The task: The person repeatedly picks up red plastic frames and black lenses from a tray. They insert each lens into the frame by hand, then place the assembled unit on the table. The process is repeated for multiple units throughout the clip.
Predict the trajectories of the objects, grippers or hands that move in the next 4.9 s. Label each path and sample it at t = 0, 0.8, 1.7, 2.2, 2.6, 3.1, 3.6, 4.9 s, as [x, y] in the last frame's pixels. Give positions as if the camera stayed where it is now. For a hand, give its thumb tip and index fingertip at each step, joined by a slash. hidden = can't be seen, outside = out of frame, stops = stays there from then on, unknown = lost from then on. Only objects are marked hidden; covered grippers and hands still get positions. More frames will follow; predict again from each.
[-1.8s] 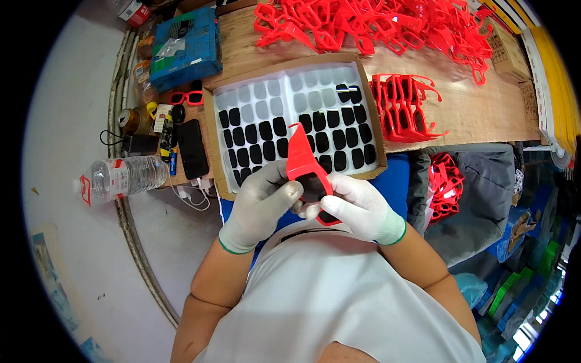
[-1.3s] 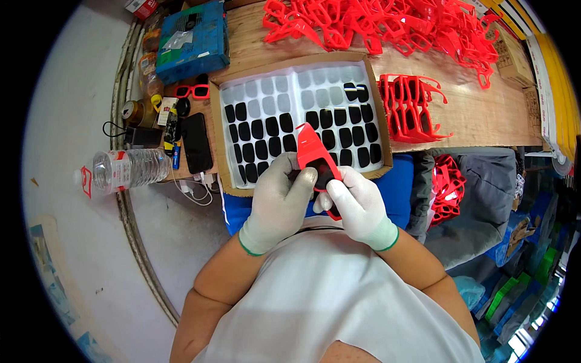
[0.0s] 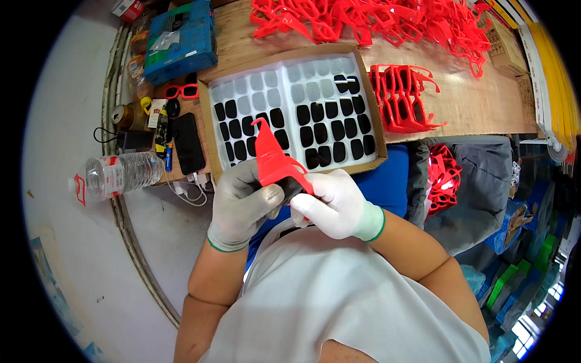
red sunglasses frame: [289, 177] [291, 174] [294, 182] [294, 186] [287, 188] [332, 137] [428, 93] [428, 97]
red sunglasses frame: hidden hidden hidden hidden hidden hidden [248, 37] [289, 187]
black lens: [289, 188] [288, 177] [288, 179] [284, 180] [279, 189] [331, 137] [426, 83] [426, 80]
black lens: [341, 83] [341, 83] [341, 83] [341, 83] [341, 83] [341, 83] [341, 83] [316, 198]
left hand: [275, 193]/[289, 179] [287, 180]/[286, 172] [285, 181]/[289, 175] [275, 179]/[287, 177] [280, 195]/[278, 173] [323, 136]/[305, 106] [237, 34]/[240, 32] [282, 193]/[291, 188]
right hand: [297, 199]/[295, 206] [300, 186]/[305, 197] [306, 190]/[307, 197] [310, 191]/[298, 193] [315, 211]/[283, 195] [341, 182]/[323, 136] [425, 98]/[422, 96] [318, 202]/[298, 184]

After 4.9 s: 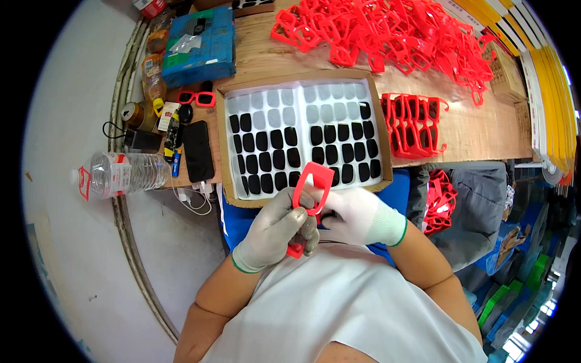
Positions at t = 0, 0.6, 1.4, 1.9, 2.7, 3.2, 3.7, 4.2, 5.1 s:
red sunglasses frame: [307, 204] [327, 186] [329, 197] [325, 194] [328, 200] [321, 195] [323, 198] [323, 200] [318, 197]
black lens: [329, 216] [336, 194] [334, 205] [330, 199] [330, 210] [325, 202] [328, 205] [326, 208] [321, 204]
left hand: [300, 209]/[308, 205] [323, 206]/[325, 198] [318, 220]/[330, 209] [316, 212]/[321, 210] [313, 219]/[324, 218] [312, 214]/[314, 206] [311, 217]/[322, 210] [308, 220]/[314, 214] [312, 222]/[308, 199]
right hand: [330, 220]/[312, 202] [345, 196]/[344, 185] [342, 196]/[331, 202] [343, 199]/[331, 201] [344, 205]/[323, 199] [334, 200]/[323, 197] [343, 197]/[328, 197] [339, 213]/[326, 202] [329, 211]/[322, 207]

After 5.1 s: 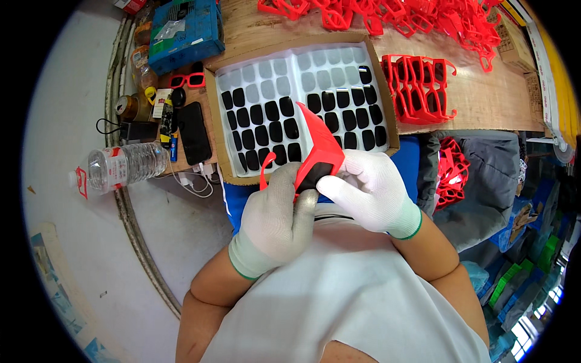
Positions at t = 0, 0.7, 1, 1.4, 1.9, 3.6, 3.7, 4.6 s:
red sunglasses frame: [312, 168] [306, 160] [316, 201] [321, 155] [359, 149] [307, 136] [307, 137] [312, 151]
black lens: [315, 176] [308, 167] [320, 201] [351, 173] [365, 181] hidden hidden [331, 192]
black lens: [239, 97] [239, 97] [239, 97] [235, 95] [265, 162] [309, 143] [308, 143] [311, 156]
left hand: [307, 196]/[302, 171] [302, 183]/[297, 164] [307, 202]/[309, 185] [239, 96]/[227, 91] [284, 164]/[275, 158] [302, 141]/[301, 138] [302, 142]/[301, 139] [303, 152]/[306, 152]
right hand: [324, 183]/[317, 179] [313, 175]/[317, 149] [333, 204]/[329, 192] [367, 173]/[346, 176] [369, 187]/[357, 132] [324, 152]/[317, 152] [324, 152]/[316, 151] [323, 170]/[318, 176]

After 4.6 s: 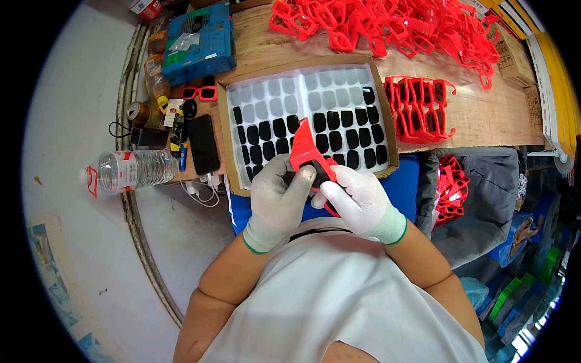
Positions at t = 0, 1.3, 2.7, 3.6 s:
red sunglasses frame: [316, 168] [314, 179] [311, 184] [448, 107]
black lens: [315, 172] [317, 191] [305, 178] [447, 94]
left hand: [308, 168]/[311, 169] [307, 197]/[318, 189] [302, 190]/[303, 159] [301, 7]/[299, 5]
right hand: [326, 186]/[321, 190] [326, 204]/[324, 216] [336, 214]/[311, 162] [449, 110]/[457, 96]

